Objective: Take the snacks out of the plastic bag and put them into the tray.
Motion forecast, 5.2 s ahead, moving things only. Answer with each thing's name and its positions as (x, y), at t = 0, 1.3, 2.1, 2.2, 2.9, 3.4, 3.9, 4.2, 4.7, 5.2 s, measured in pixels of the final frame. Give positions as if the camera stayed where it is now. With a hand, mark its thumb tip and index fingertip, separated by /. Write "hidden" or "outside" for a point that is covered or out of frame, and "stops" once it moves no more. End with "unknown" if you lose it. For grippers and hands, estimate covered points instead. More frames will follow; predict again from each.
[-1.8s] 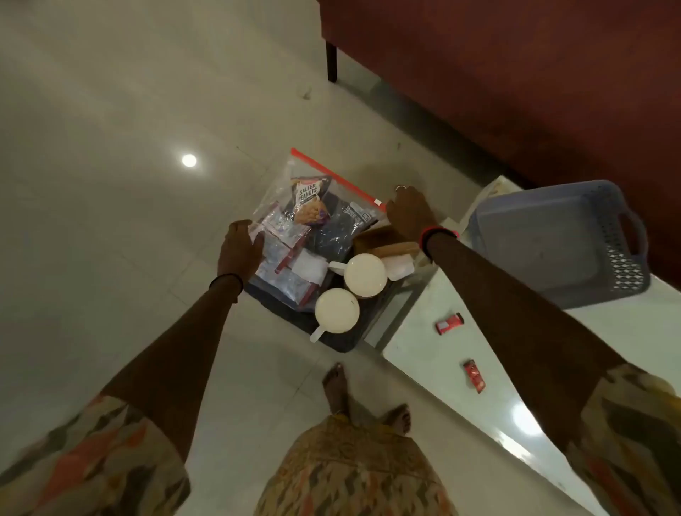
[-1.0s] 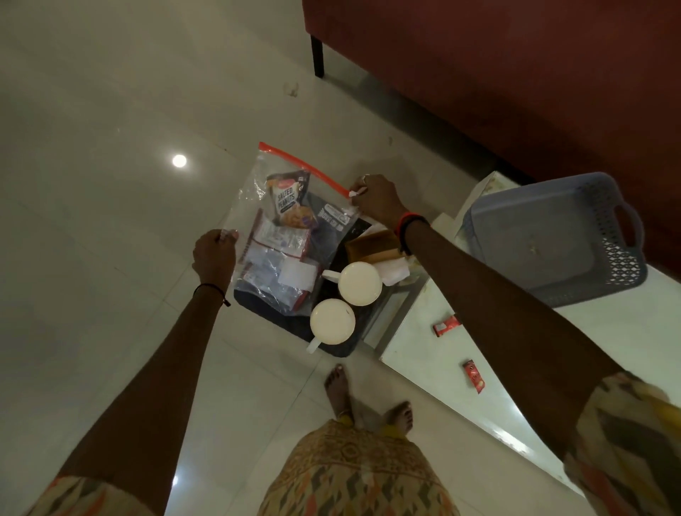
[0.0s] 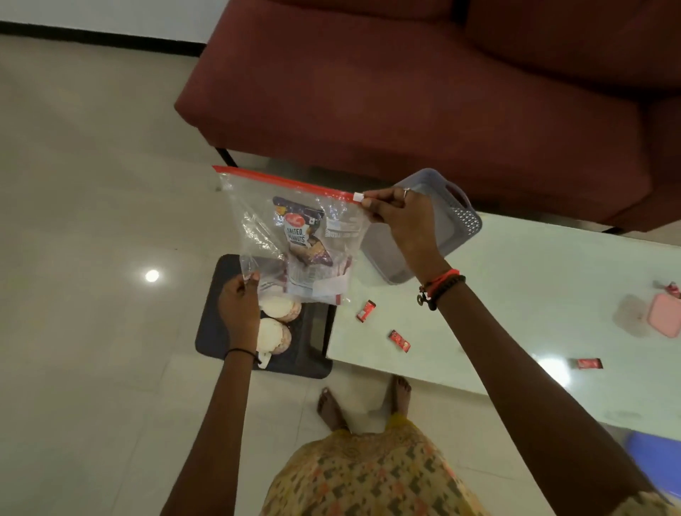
clear zip bag with red seal: (298, 236) (454, 304) (469, 293) (475, 294) (466, 309) (461, 310) (485, 306) (468, 286) (418, 239) (406, 218)
dark salted peanuts packet: (302, 231) (460, 312) (473, 305) (478, 306) (469, 302) (453, 310) (437, 311) (428, 311) (504, 184) (469, 208)
silver snack packet with red trim: hidden hidden hidden hidden hidden hidden hidden hidden (414, 242) (405, 224)
left hand: (254, 275)/(254, 280) (462, 275)/(451, 271) (410, 312)/(405, 304) (426, 305)/(421, 295) (461, 280)/(455, 285) (439, 289)/(434, 288) (458, 286)/(453, 285) (445, 266)/(441, 266) (400, 208)/(396, 210) (387, 194)/(381, 196)
right hand: (368, 201)/(367, 199) (481, 266)/(476, 264) (518, 247)/(512, 244) (517, 250)/(511, 247) (521, 270)/(504, 264) (468, 320)/(450, 312) (434, 321)/(427, 316) (437, 300)/(432, 299) (522, 190)/(512, 184) (479, 211)/(481, 211)

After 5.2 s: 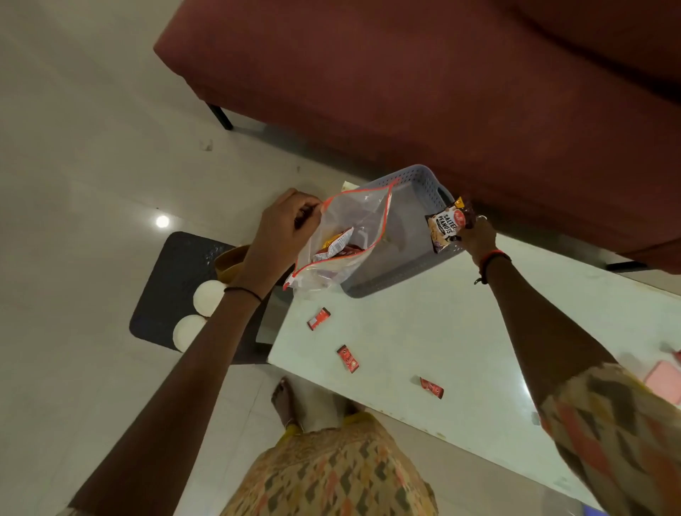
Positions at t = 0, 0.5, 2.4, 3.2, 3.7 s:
clear zip bag with red seal: (340, 239) (348, 235) (371, 322) (356, 256) (355, 222)
silver snack packet with red trim: (340, 245) (367, 225) (346, 388) (494, 181) (438, 180)
left hand: (318, 206)/(314, 206) (321, 208)/(318, 206) (365, 290)/(364, 279) (341, 215)/(341, 216) (336, 190)/(337, 191)
right hand: (458, 230)/(464, 229) (463, 234)/(469, 235) (373, 320)/(369, 314) (503, 194)/(501, 184) (451, 193)/(454, 196)

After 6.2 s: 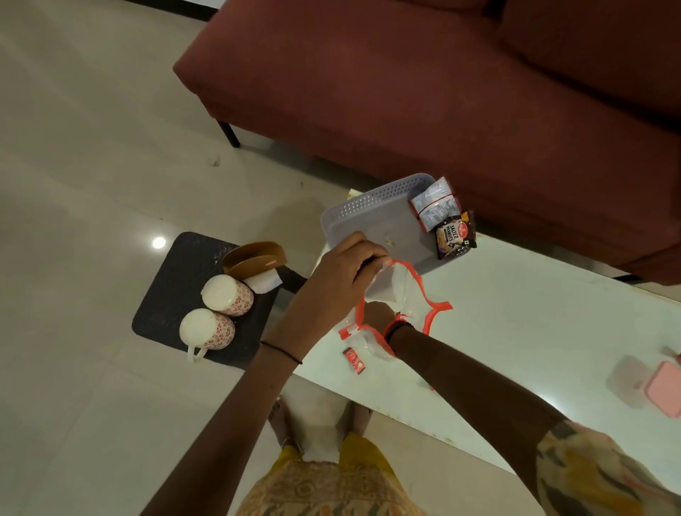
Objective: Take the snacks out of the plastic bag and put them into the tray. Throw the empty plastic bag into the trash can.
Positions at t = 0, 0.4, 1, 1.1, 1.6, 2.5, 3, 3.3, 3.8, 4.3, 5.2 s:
clear zip bag with red seal: (396, 303) (376, 285) (365, 310) (365, 307) (364, 275) (369, 264) (369, 279) (371, 285) (400, 283) (389, 405) outside
silver snack packet with red trim: hidden (346, 301) (408, 210) (447, 171) (455, 237) (432, 238) (425, 243) stops
left hand: (380, 263)/(381, 254) (359, 251)/(359, 242) (331, 223)/(335, 223) (339, 226)/(340, 226) (355, 227)/(356, 228) (360, 213)/(362, 214) (361, 209)/(363, 211) (349, 210)/(352, 212) (363, 301)/(366, 300) (382, 456)/(370, 434) outside

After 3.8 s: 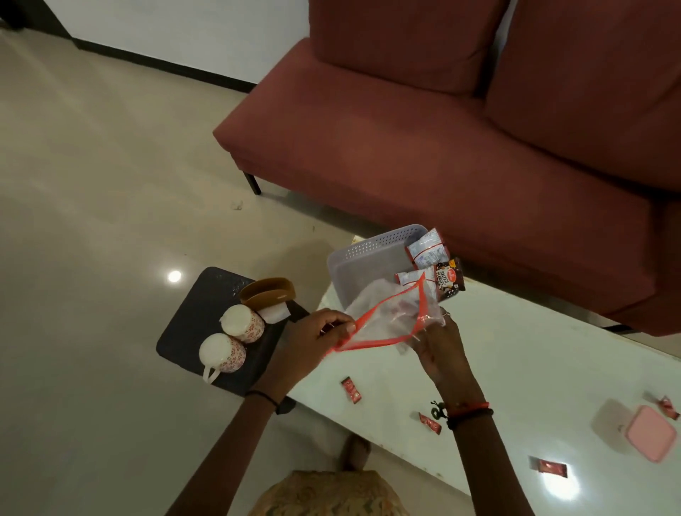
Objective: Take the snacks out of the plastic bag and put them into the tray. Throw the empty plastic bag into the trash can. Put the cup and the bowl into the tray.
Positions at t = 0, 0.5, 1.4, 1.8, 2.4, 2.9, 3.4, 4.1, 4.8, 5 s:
clear zip bag with red seal: (388, 316) (375, 421) outside outside outside outside outside outside hidden hidden
left hand: (353, 325)/(356, 324) (362, 453)/(355, 438) outside outside outside outside outside (396, 502)/(407, 495) (224, 395)/(235, 388) (200, 378)/(205, 373)
right hand: (415, 312)/(405, 300) (376, 426)/(367, 420) outside outside outside outside outside (509, 502)/(508, 477) (300, 373)/(305, 354) (270, 353)/(280, 337)

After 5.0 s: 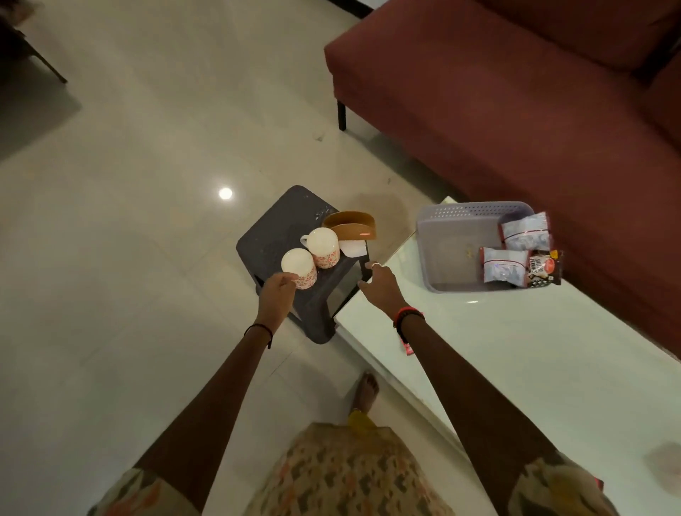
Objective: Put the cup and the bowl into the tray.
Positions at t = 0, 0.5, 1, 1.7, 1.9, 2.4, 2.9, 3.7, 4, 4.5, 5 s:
white floral mug: (299, 268) (300, 266) (304, 269) (331, 274) (367, 259) (428, 231) (439, 229) (470, 228) stops
white floral mug: (323, 247) (322, 246) (323, 250) (382, 265) (428, 259) (465, 265) (471, 264) (475, 262) (477, 262) stops
left hand: (293, 281)/(294, 278) (313, 276)/(289, 245) (312, 278)/(296, 251) (340, 286)/(329, 250) (376, 270)/(368, 236) (436, 245)/(429, 212) (446, 242)/(440, 209) (473, 240)/(474, 210) (480, 239)/(481, 210) (474, 217)/(467, 189) (372, 171)/(373, 163)
right hand: (360, 280)/(369, 269) (314, 254)/(326, 236) (309, 255)/(321, 233) (381, 279)/(394, 245) (426, 274)/(442, 241) (468, 277)/(470, 248) (481, 276)/(470, 247) (489, 257)/(508, 248) (483, 259)/(506, 252) (470, 265)/(492, 246) (450, 231)/(467, 211)

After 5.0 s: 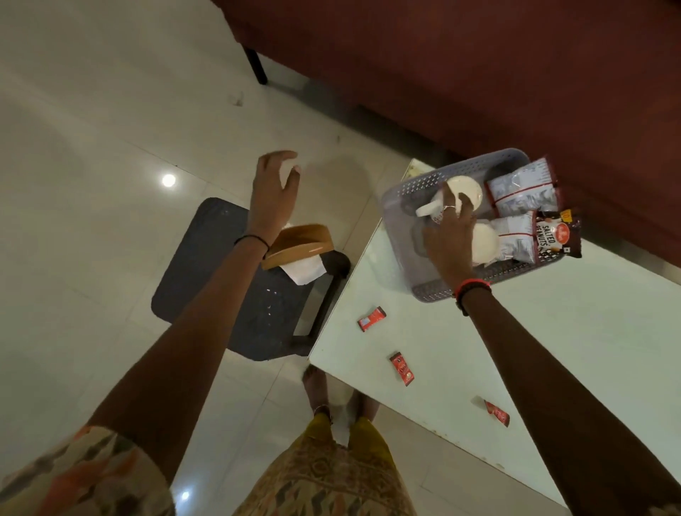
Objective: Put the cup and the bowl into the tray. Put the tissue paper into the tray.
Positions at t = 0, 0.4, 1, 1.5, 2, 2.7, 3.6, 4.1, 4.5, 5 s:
brown bowl-like holder: (299, 244) (300, 238) (298, 229) (380, 213) (422, 242) (417, 241) (406, 235) stops
white tissue paper: (304, 269) (304, 269) (304, 269) (304, 269) (304, 269) (304, 269) (295, 251) (298, 249) (313, 243) (376, 238)
left hand: (296, 169)/(296, 155) (299, 253)/(282, 224) (288, 244)/(283, 217) (365, 213)/(381, 185) (410, 229)/(432, 217) (405, 225)/(424, 213) (282, 250)/(259, 249) (288, 246)/(282, 240) (310, 231)/(307, 228) (359, 218)/(355, 206)
right hand: (429, 225)/(447, 191) (327, 245)/(316, 211) (320, 238)/(312, 215) (391, 236)/(406, 221) (425, 260)/(437, 257) (420, 260)/(434, 252) (306, 251)/(324, 240) (305, 253)/(317, 240) (318, 254)/(332, 229) (385, 244)/(392, 243)

